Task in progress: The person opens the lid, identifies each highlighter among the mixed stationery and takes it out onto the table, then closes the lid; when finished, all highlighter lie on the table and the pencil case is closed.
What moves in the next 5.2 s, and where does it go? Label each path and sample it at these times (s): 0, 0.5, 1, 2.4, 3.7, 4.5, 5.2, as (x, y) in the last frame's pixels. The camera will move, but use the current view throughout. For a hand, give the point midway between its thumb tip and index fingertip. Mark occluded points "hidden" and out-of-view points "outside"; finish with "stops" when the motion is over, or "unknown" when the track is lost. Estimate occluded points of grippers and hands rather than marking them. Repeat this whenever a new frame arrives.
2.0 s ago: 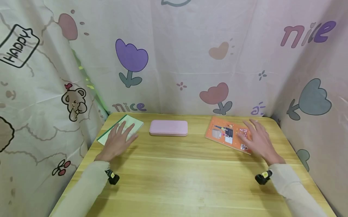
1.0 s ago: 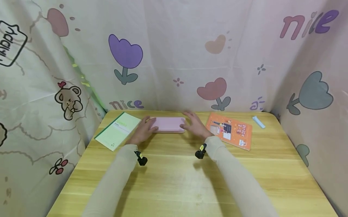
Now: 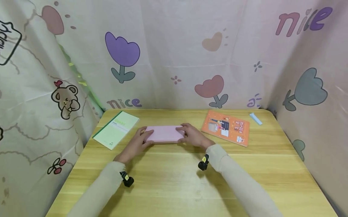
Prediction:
pink pencil case: (165, 134) (164, 147) (164, 157) (163, 160) (163, 157) (164, 152) (165, 151)
left hand: (149, 136) (147, 150) (145, 162) (149, 165) (143, 142) (147, 156) (147, 158)
right hand: (173, 136) (174, 149) (175, 160) (173, 163) (183, 154) (176, 147) (163, 156)

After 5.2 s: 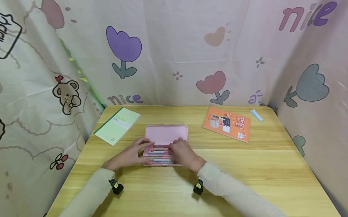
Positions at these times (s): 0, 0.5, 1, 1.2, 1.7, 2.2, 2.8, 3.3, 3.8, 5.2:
peach highlighter: hidden hidden (176, 141) (195, 136) (204, 140) stops
white and pink highlighter: (160, 152) (160, 152) (160, 152) (160, 152) (160, 152) (160, 152) (160, 152) (160, 152) (160, 152) (179, 145)
right hand: (165, 153) (163, 151) (182, 141) (201, 137) (212, 141) (211, 141) (211, 140) (184, 144) (164, 153) (182, 147)

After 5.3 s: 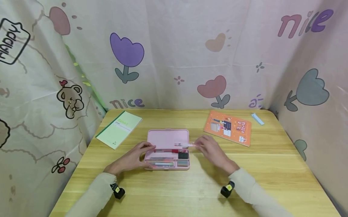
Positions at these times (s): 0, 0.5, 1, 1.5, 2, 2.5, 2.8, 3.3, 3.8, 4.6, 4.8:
white and pink highlighter: (187, 145) (205, 149) stops
purple highlighter: (162, 157) (162, 157) (162, 157) (162, 157) (162, 157) (162, 158) (162, 158) (167, 153) (198, 148) (204, 157) (204, 157)
right hand: (192, 148) (210, 151) (209, 152) (208, 149) (179, 152) (167, 160) (167, 160) (172, 155) (205, 152) (209, 159) (209, 160)

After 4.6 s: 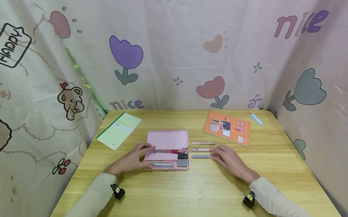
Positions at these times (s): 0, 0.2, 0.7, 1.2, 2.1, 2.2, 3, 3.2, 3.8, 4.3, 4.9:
white and green highlighter: (162, 165) (162, 165) (162, 165) (162, 165) (161, 164) (161, 164) (161, 164) (161, 165) (161, 162) (162, 165) (186, 152)
right hand: (209, 159) (208, 160) (200, 155) (168, 162) (161, 168) (163, 167) (163, 168) (165, 166) (165, 164) (163, 168) (194, 155)

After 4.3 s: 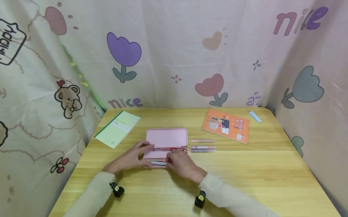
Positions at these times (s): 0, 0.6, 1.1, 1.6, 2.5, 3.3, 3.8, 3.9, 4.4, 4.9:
white and green highlighter: (161, 163) (185, 149) (206, 161) (206, 164) stops
right hand: (163, 167) (193, 153) (213, 164) (212, 166) (212, 166) (213, 153) (212, 155) stops

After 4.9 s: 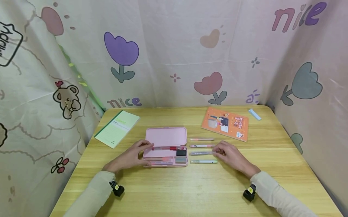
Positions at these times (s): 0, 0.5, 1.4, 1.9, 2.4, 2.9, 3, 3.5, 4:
coral orange highlighter: (160, 159) (160, 159) (160, 159) (160, 159) (160, 160) (161, 160) (161, 159) (164, 153) (217, 141)
right hand: (210, 155) (211, 156) (195, 144) (169, 157) (165, 164) (164, 160) (164, 160) (169, 153) (224, 143)

